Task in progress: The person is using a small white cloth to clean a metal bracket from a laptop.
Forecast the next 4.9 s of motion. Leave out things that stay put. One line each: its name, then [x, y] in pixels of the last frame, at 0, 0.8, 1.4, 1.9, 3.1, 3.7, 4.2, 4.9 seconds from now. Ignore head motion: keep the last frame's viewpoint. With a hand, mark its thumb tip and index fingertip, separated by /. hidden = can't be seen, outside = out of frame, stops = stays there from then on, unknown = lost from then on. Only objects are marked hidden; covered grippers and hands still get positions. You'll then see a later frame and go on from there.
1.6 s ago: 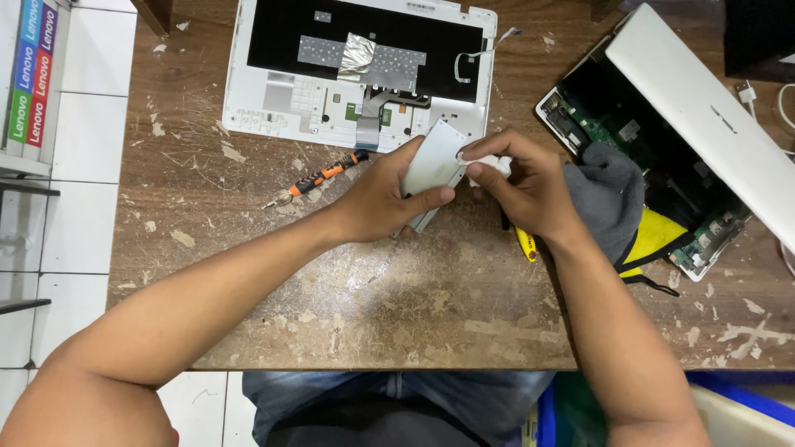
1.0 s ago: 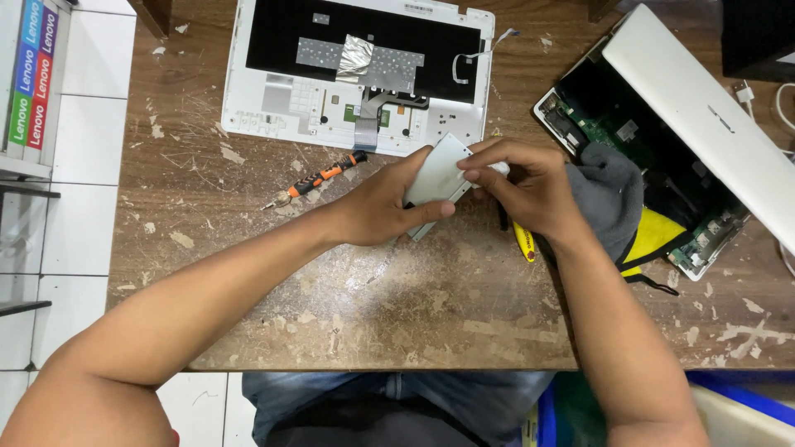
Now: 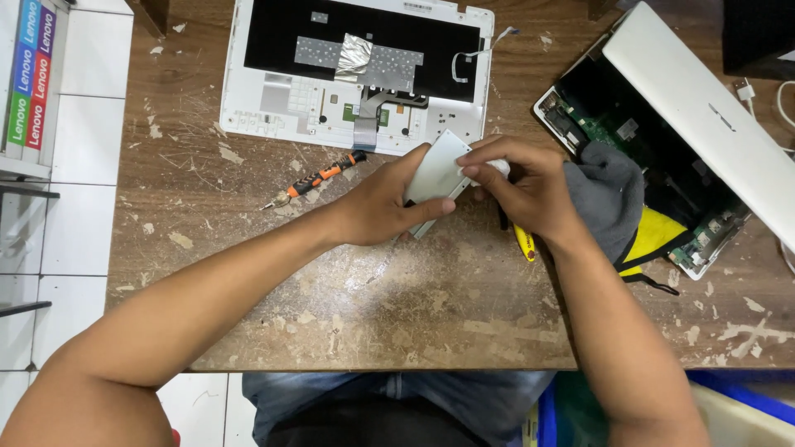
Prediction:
silver metal bracket: [434, 183] [431, 180] [433, 181] [434, 182] [438, 188] [436, 185] [438, 189] [444, 205]
small white cloth: [493, 168] [492, 168] [494, 171] [500, 168] [518, 151] [512, 165] stops
left hand: [455, 196]/[448, 175] [454, 191]/[446, 173] [457, 194]/[446, 174] [456, 193]/[446, 174] [457, 202]/[450, 182] [456, 202]/[448, 182] [456, 208]/[453, 185] [451, 237]/[457, 205]
right hand: [464, 166]/[461, 169] [466, 161]/[462, 162] [464, 165]/[461, 169] [469, 163]/[467, 170] [484, 135]/[481, 132] [477, 153]/[479, 145] [479, 150]/[478, 148] [471, 158]/[483, 151]

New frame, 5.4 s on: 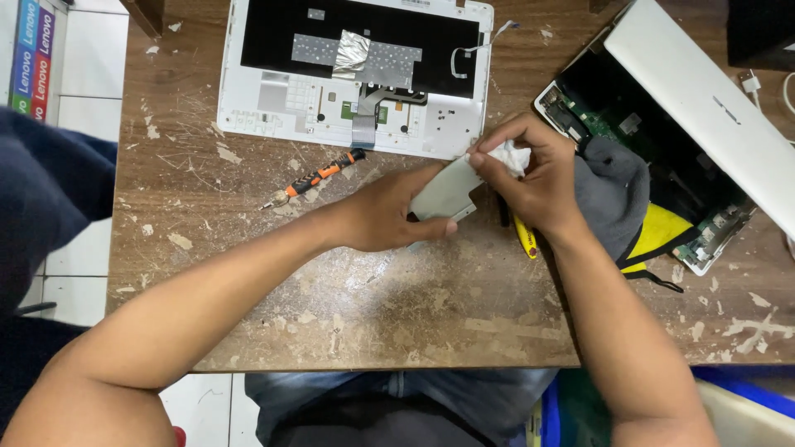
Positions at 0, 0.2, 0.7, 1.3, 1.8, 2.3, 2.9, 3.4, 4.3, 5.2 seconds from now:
silver metal bracket: [441, 199] [441, 195] [435, 183] [439, 188] [439, 185] [438, 181] [436, 181] [433, 179] [434, 180] [430, 170]
small white cloth: [511, 156] [513, 159] [523, 156] [503, 168] [511, 160] [514, 161] [507, 168] [505, 165] [494, 162] [492, 153]
left hand: [453, 228]/[459, 194] [450, 223]/[456, 190] [453, 196]/[447, 178] [457, 216]/[446, 195] [455, 212]/[446, 192] [454, 209]/[443, 189] [451, 208]/[445, 189] [454, 198]/[444, 182] [454, 195]/[443, 177] [449, 184]/[441, 167]
right hand: [468, 154]/[484, 147] [470, 158]/[485, 150] [481, 152]/[498, 148] [466, 178]/[493, 158] [472, 171]/[499, 148] [470, 171]/[501, 152] [468, 175]/[493, 161] [467, 172]/[483, 159] [464, 166]/[493, 145] [473, 154]/[479, 144]

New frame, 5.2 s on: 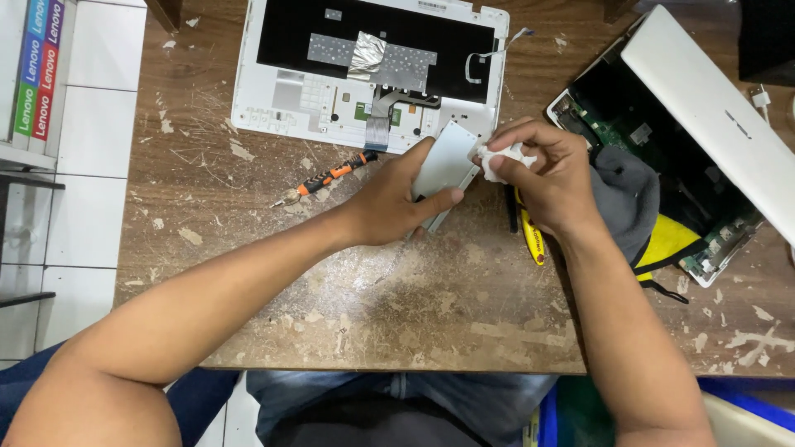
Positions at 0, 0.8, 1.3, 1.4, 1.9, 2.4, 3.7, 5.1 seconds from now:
silver metal bracket: [442, 174] [439, 182] [440, 179] [447, 189] [443, 191] [453, 204] [453, 207] [439, 176]
small white cloth: [503, 159] [487, 164] [490, 155] [516, 141] [506, 160] [510, 154] [507, 162] [499, 161]
left hand: [461, 189]/[452, 171] [457, 196]/[455, 178] [461, 197]/[462, 177] [462, 201]/[464, 181] [457, 215]/[465, 191] [456, 237]/[471, 204] [450, 241]/[465, 209] [457, 192]/[462, 171]
right hand: [484, 159]/[491, 149] [466, 169]/[466, 156] [486, 144]/[476, 134] [509, 128]/[499, 117] [487, 160]/[479, 152] [491, 150]/[487, 140] [485, 162]/[475, 159] [471, 156]/[474, 149]

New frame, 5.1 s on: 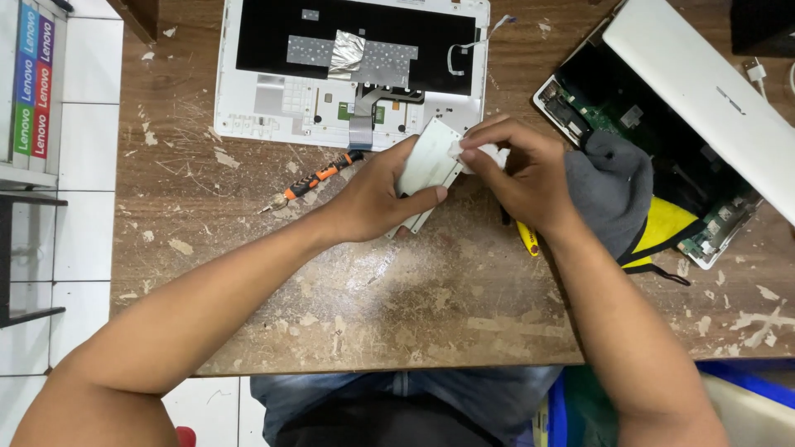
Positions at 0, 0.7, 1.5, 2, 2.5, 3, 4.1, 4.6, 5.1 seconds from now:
silver metal bracket: [424, 174] [427, 181] [425, 176] [427, 180] [428, 180] [427, 181] [426, 180] [431, 184] [440, 199]
small white cloth: [484, 155] [488, 167] [495, 162] [488, 167] [493, 161] [488, 162] [483, 164] [498, 144] [496, 153]
left hand: [443, 189]/[447, 167] [443, 196]/[447, 173] [442, 187]/[444, 167] [441, 194]/[446, 172] [442, 196]/[446, 175] [440, 195]/[446, 174] [442, 195]/[447, 174] [445, 203]/[448, 181] [443, 229]/[452, 201]
right hand: [456, 151]/[459, 144] [465, 168]/[457, 172] [476, 161]/[470, 158] [464, 167]/[459, 172] [468, 157]/[461, 165] [464, 167]/[469, 159] [459, 159]/[459, 159] [482, 130]/[478, 126] [472, 155]/[469, 151]

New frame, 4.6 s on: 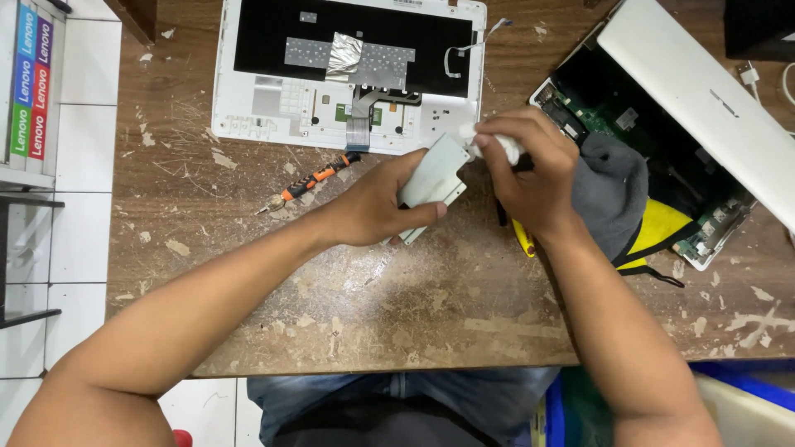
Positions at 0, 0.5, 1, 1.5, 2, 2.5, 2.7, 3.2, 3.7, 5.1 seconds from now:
silver metal bracket: [429, 185] [437, 200] [433, 196] [420, 177] [420, 175] [424, 183] [421, 178] [422, 176] [422, 188] [430, 198]
small white cloth: [494, 145] [493, 155] [496, 160] [486, 160] [486, 171] [483, 167] [479, 161] [507, 137] [485, 177] [485, 156]
left hand: [442, 204]/[445, 182] [440, 230]/[449, 202] [439, 227]/[447, 200] [438, 192]/[442, 171] [438, 191]/[443, 170] [438, 200]/[443, 176] [438, 196]/[443, 175] [441, 199]/[441, 178] [439, 201]/[440, 183] [446, 214]/[451, 192]
right hand: [479, 131]/[475, 128] [469, 156]/[466, 153] [473, 155]/[469, 154] [473, 155]/[472, 148] [469, 164]/[468, 164] [457, 163]/[452, 165] [454, 156]/[448, 152] [498, 122]/[488, 115] [467, 170]/[462, 171] [469, 144]/[463, 137]

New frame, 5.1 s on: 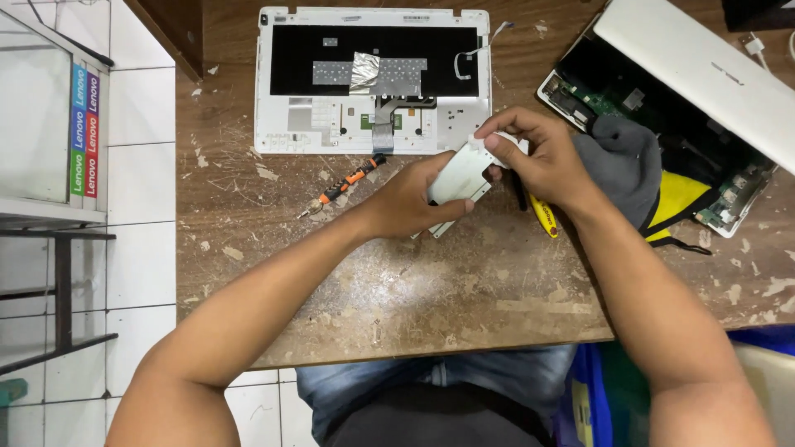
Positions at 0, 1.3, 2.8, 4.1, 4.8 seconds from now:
silver metal bracket: [456, 187] [445, 170] [451, 171] [444, 159] [443, 160]
left hand: [472, 199]/[475, 180] [462, 170]/[458, 153] [470, 186]/[465, 164] [464, 161]/[454, 144] [466, 164]/[454, 145]
right hand: [487, 135]/[481, 129] [472, 154]/[472, 144] [480, 139]/[480, 130] [478, 152]/[475, 146] [473, 165]/[480, 144]

